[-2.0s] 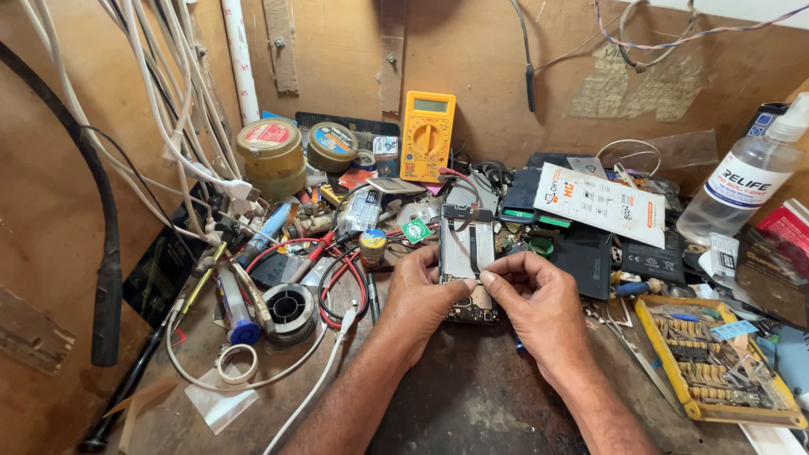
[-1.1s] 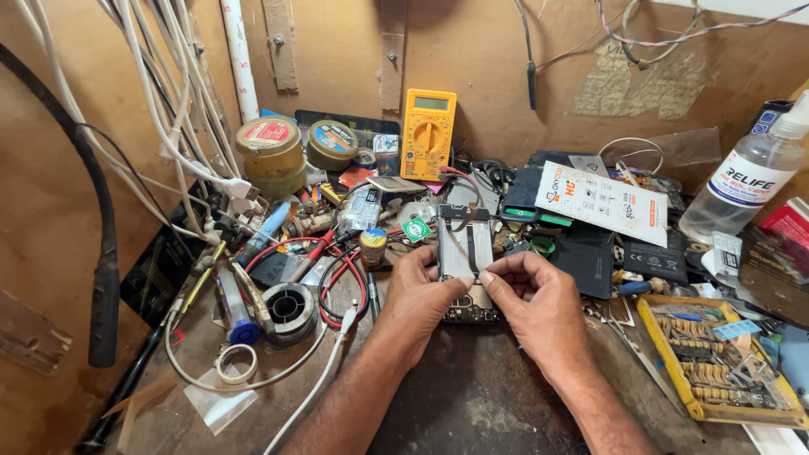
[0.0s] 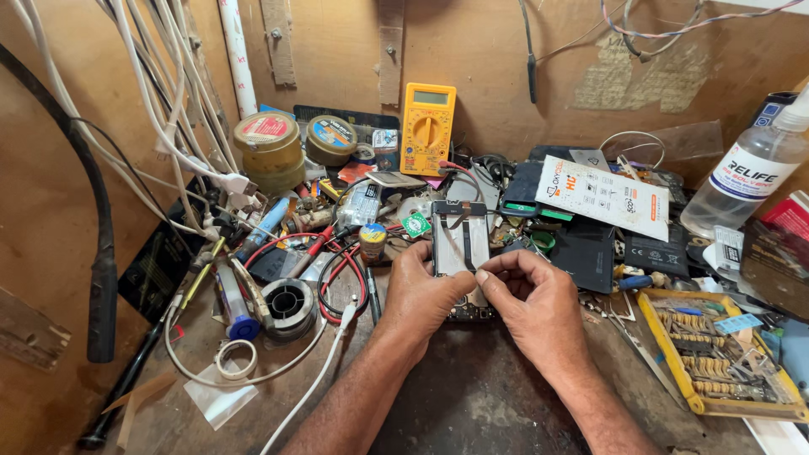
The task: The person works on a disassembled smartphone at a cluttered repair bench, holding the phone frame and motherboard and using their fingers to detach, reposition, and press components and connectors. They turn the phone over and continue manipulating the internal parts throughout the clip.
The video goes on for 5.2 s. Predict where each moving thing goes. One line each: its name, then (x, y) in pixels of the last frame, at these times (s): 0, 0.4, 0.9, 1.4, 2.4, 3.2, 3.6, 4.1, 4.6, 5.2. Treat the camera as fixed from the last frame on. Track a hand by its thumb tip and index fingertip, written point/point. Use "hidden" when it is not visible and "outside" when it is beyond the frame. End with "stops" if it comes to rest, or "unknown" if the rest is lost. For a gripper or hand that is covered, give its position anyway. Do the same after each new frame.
disassembled smartphone: (461, 260) (462, 263) (461, 259) (444, 242) (441, 246) (453, 255) (453, 266) (459, 259) (466, 256) (469, 258)
left hand: (472, 276)/(459, 252) (475, 278)/(459, 254) (460, 267)/(452, 245) (451, 255)/(443, 232) (446, 258)/(436, 234) (457, 269)/(454, 248) (460, 278)/(457, 254) (461, 273)/(459, 245) (469, 275)/(460, 242) (470, 275)/(462, 246)
right hand: (481, 277)/(482, 277) (483, 282)/(482, 277) (485, 274)/(483, 269) (489, 270)/(494, 239) (450, 314)/(466, 261) (476, 318)/(484, 278) (468, 328)/(475, 295) (472, 321)/(495, 271) (497, 265)/(501, 256) (488, 275)/(493, 270)

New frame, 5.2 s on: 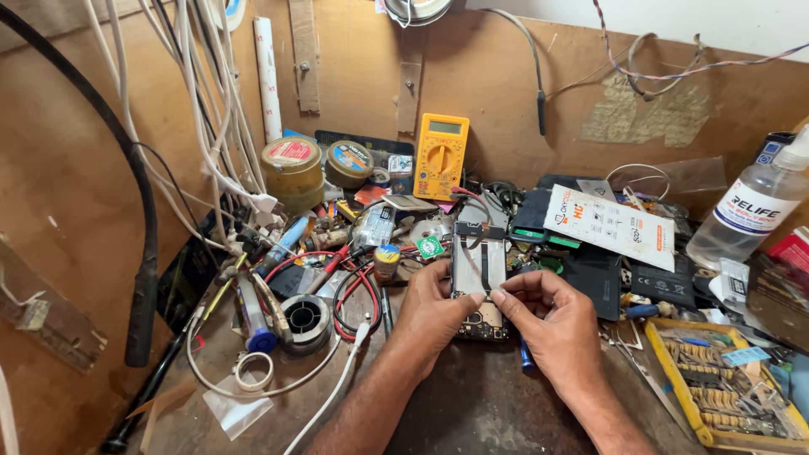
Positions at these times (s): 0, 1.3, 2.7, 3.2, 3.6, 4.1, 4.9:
disassembled smartphone: (480, 281) (488, 289) (473, 264) (506, 284) (475, 290) (464, 286) (473, 308)
left hand: (482, 297)/(474, 270) (486, 307)/(485, 281) (468, 280)/(462, 255) (432, 221)/(489, 253) (477, 288)/(479, 274) (461, 278)/(457, 260) (465, 285)/(466, 261)
right hand: (499, 298)/(504, 294) (501, 308)/(510, 289) (515, 298)/(530, 276) (560, 273)/(570, 254) (536, 244)/(537, 240) (520, 304)/(528, 292) (493, 295)/(492, 272)

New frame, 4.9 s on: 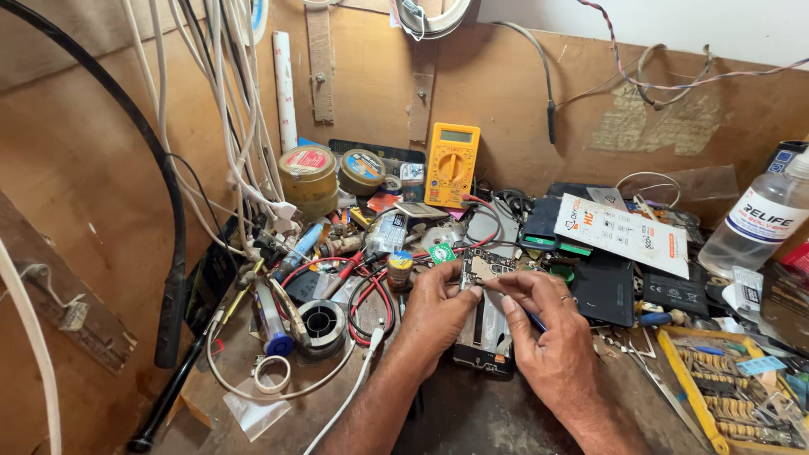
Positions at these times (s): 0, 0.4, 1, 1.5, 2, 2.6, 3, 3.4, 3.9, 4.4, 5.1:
disassembled smartphone: (487, 313) (483, 313) (479, 313) (475, 311) (471, 316) (495, 307) (505, 313) stops
left hand: (478, 291)/(479, 268) (475, 290)/(475, 269) (473, 291)/(471, 270) (468, 292)/(470, 273) (466, 294)/(466, 276) (487, 288)/(485, 266) (496, 292)/(495, 272) (496, 292)/(495, 272) (495, 295)/(494, 275) stops
right hand: (507, 301)/(506, 279) (499, 310)/(496, 284) (496, 309)/(492, 281) (491, 312)/(484, 281) (489, 327)/(472, 284) (539, 277)/(537, 271) (506, 285)/(515, 283) (505, 288)/(513, 283) (505, 297)/(511, 290) (507, 291)/(513, 286) (501, 292)/(513, 292)

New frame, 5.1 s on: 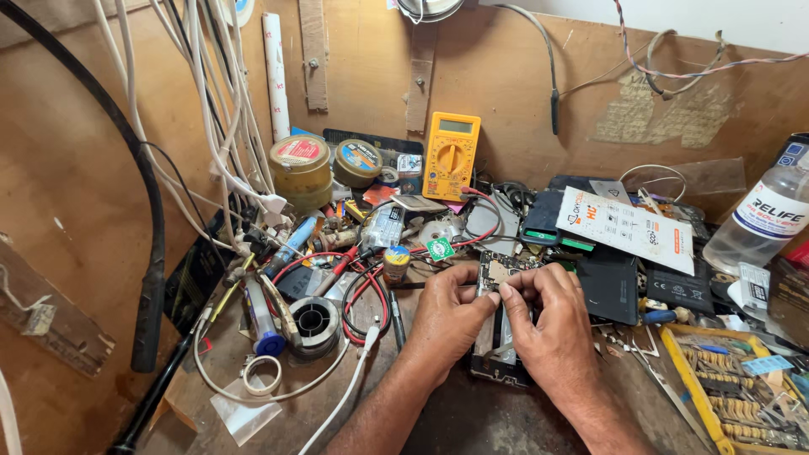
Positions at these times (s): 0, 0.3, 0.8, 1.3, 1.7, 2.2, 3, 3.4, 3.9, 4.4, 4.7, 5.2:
disassembled smartphone: (503, 317) (502, 319) (495, 315) (487, 316) (485, 316) (485, 321) (497, 323) (501, 323) (505, 321) stops
left hand: (496, 298)/(497, 277) (496, 299)/(498, 280) (486, 295)/(488, 279) (483, 295)/(486, 279) (481, 296)/(478, 279) (483, 299)/(485, 293) (491, 301)/(491, 283) (496, 301)/(490, 283) (497, 300)/(500, 282) (501, 288)/(507, 285) (499, 290)/(505, 284) (494, 286)/(500, 283)
right hand: (502, 290)/(515, 290) (504, 289)/(517, 290) (513, 299)/(522, 277) (498, 309)/(496, 283) (496, 314)/(493, 284) (502, 326)/(491, 294) (501, 290)/(511, 291) (504, 287)/(515, 287) (506, 284)/(539, 271) stops

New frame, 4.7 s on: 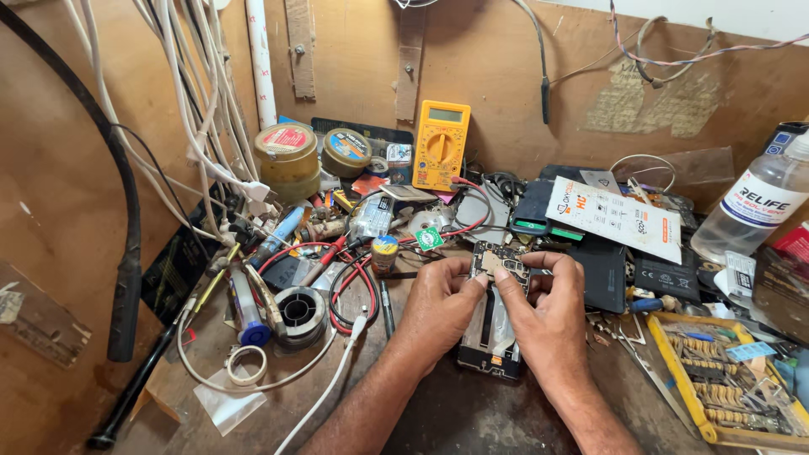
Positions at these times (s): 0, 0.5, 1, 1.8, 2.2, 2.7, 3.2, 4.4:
left hand: (485, 278)/(492, 272) (480, 274)/(487, 271) (478, 272)/(486, 273) (472, 277)/(476, 274) (483, 278)/(486, 271) (488, 285)/(491, 273) (487, 284)/(490, 274) (482, 290)/(487, 281)

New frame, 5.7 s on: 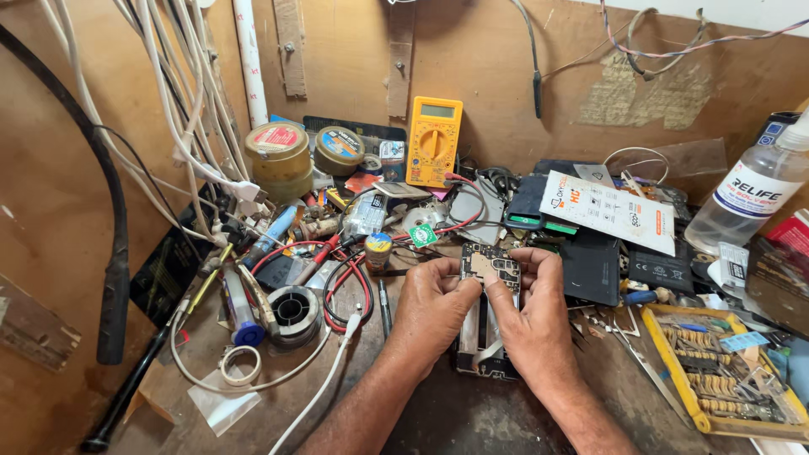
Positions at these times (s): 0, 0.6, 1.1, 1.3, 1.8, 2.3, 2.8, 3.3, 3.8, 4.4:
disassembled smartphone: (488, 311) (486, 310) (487, 311) (487, 309) (482, 307) (468, 304) (466, 302) (463, 302) (463, 305) (471, 302)
left hand: (477, 282)/(479, 277) (476, 280)/(478, 282) (479, 279)/(478, 278) (474, 280)/(478, 279) (460, 267)/(471, 278) (450, 264)/(466, 265) (448, 265)/(462, 268) (445, 268)/(453, 271) (443, 270)/(446, 268) (449, 265)/(462, 267)
right hand: (489, 277)/(514, 256) (482, 275)/(509, 251) (483, 280)/(511, 253) (491, 278)/(515, 253) (504, 290)/(505, 270) (484, 303)/(479, 277) (478, 309)/(472, 277) (470, 313)/(464, 279) (473, 319)/(460, 279) (486, 308)/(481, 275)

